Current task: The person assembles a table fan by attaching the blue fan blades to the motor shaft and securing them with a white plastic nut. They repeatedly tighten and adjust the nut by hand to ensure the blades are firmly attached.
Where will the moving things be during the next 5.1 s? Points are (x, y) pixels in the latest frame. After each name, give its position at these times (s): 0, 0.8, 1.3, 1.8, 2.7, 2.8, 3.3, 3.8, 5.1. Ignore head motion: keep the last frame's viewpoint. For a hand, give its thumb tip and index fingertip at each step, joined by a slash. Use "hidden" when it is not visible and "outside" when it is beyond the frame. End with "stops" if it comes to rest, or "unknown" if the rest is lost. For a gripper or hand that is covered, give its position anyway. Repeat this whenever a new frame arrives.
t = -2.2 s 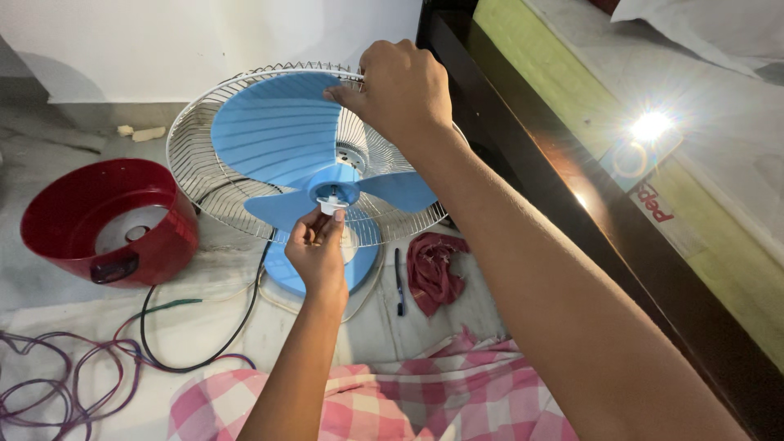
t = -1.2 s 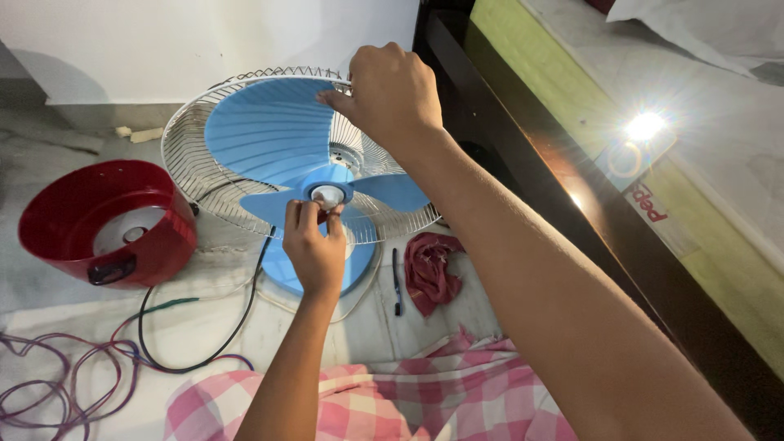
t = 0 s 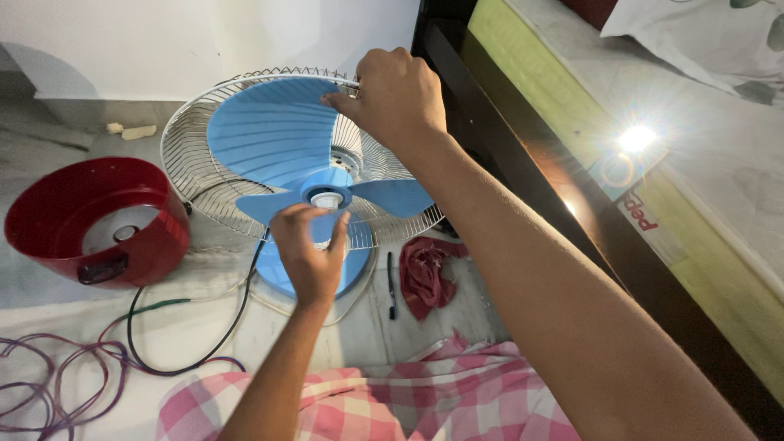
white plastic nut: (326, 201) (326, 202) (327, 203) (336, 203) (348, 207) (350, 206) (347, 209) (348, 207) (343, 212)
blue three-blade fan propeller: (326, 186) (327, 187) (328, 188) (332, 188) (347, 193) stops
left hand: (343, 217)/(322, 211) (354, 222)/(338, 202) (337, 215)/(322, 210) (336, 218)/(332, 197) (325, 206)/(324, 187) (330, 206)/(326, 190) (334, 207)/(332, 194) (337, 207)/(338, 186) (335, 204)/(344, 176)
right hand: (322, 103)/(376, 108) (322, 105)/(378, 107) (323, 108)/(376, 110) (348, 219)/(368, 214) (337, 212)/(355, 209) (340, 213)/(356, 207) (342, 211)/(348, 213) (343, 225)/(342, 212) (333, 222)/(347, 218)

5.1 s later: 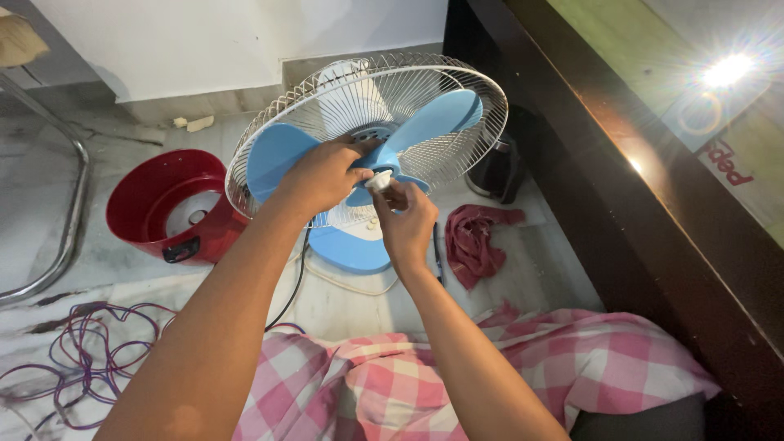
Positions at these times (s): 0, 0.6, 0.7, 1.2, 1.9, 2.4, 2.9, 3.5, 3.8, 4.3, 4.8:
left hand: (372, 173)/(379, 143) (372, 173)/(378, 144) (372, 173)/(375, 148) (374, 174)/(377, 146) (372, 166)/(366, 158) (373, 169)/(372, 151) (372, 168)/(375, 142) stops
right hand: (372, 191)/(386, 186) (374, 193)/(391, 186) (374, 192)/(391, 186) (375, 183)/(387, 186) (397, 168)/(371, 188) (379, 175)/(389, 175) (386, 173)/(389, 183) (394, 174)/(369, 186) (396, 170)/(387, 181) (386, 174)/(377, 186) (400, 170)/(387, 184)

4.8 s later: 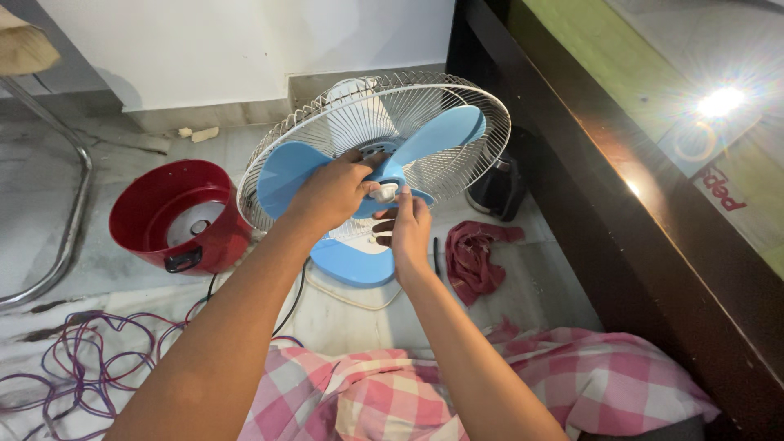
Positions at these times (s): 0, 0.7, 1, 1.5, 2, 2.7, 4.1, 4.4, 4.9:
left hand: (377, 186)/(381, 162) (378, 186)/(380, 163) (378, 183)/(374, 169) (377, 186)/(382, 161) (377, 186)/(385, 158) (375, 206)/(372, 219) (379, 205)/(387, 191) (382, 212)/(392, 195) (381, 208)/(363, 203)
right hand: (404, 188)/(391, 201) (390, 193)/(393, 204) (399, 191)/(378, 213) (398, 191)/(375, 211) (396, 193)/(368, 207) (405, 188)/(414, 179) (391, 176)/(399, 177) (392, 183)/(391, 185) (389, 185)/(388, 183)

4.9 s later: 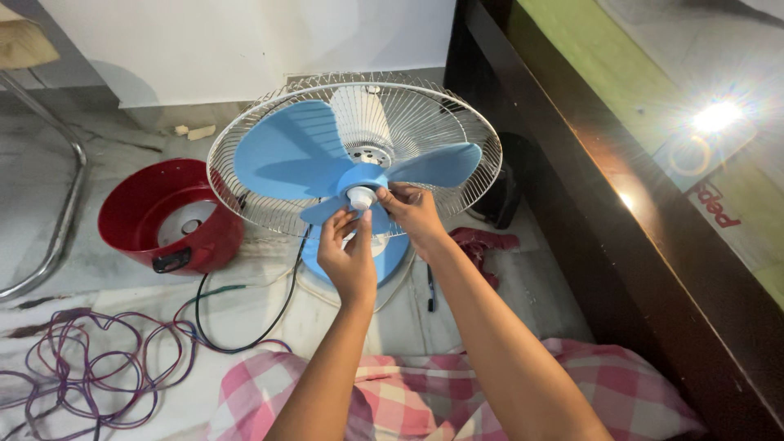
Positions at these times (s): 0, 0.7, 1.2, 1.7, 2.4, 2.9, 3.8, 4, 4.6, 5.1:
left hand: (367, 215)/(350, 209) (373, 206)/(360, 198) (372, 220)/(377, 195) (370, 196)/(357, 205) (360, 204)/(361, 214) (382, 214)/(370, 199) (367, 200)/(360, 208) (374, 202)/(358, 203) (375, 200)/(359, 208) (380, 206)/(356, 199)

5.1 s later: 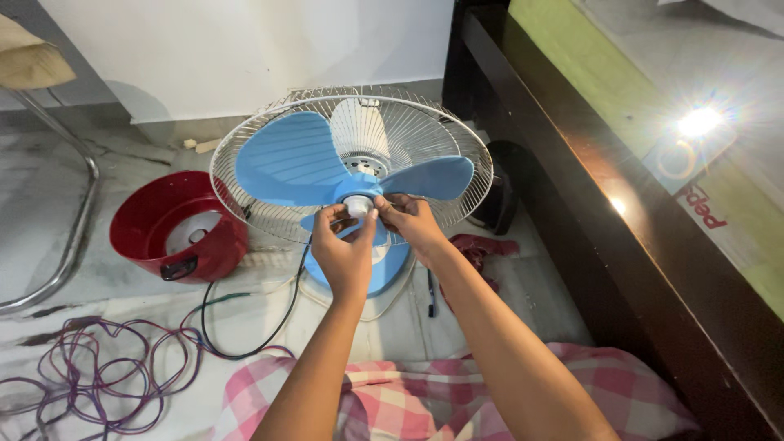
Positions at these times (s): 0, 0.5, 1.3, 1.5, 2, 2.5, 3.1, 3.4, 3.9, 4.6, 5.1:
table fan with white wire guard: (363, 167) (363, 167) (363, 167) (363, 167) (363, 167) (363, 167) (363, 167) (363, 167) (351, 163) (347, 162) (344, 162)
left hand: (373, 213)/(349, 206) (366, 218)/(357, 214) (363, 207)/(355, 207) (363, 206)/(350, 207) (358, 216)/(361, 194) (358, 224)/(365, 202) (363, 207)/(348, 202) (364, 206)/(347, 201) (360, 206)/(348, 203) (360, 215)/(349, 199) (360, 202)/(344, 206)
right hand: (378, 198)/(375, 199) (377, 197)/(376, 197) (375, 195)/(372, 196) (373, 196)/(375, 197) (374, 193)/(370, 197) (374, 198)/(372, 201) (373, 195)/(373, 195) (393, 178)/(413, 165) (419, 154)/(426, 95) (415, 150)/(425, 100) (415, 152)/(425, 103)

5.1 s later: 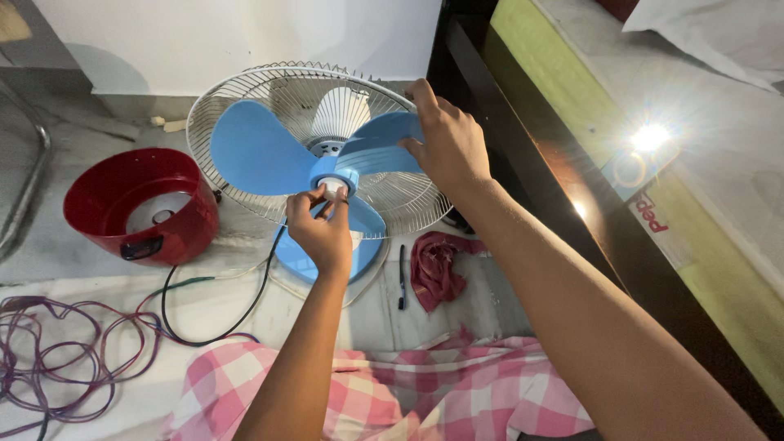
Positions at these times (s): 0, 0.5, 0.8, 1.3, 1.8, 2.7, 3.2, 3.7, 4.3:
left hand: (344, 191)/(328, 194) (334, 210)/(338, 196) (335, 211)/(338, 202) (332, 202)/(309, 194) (333, 200)/(335, 187) (336, 200)/(321, 189) stops

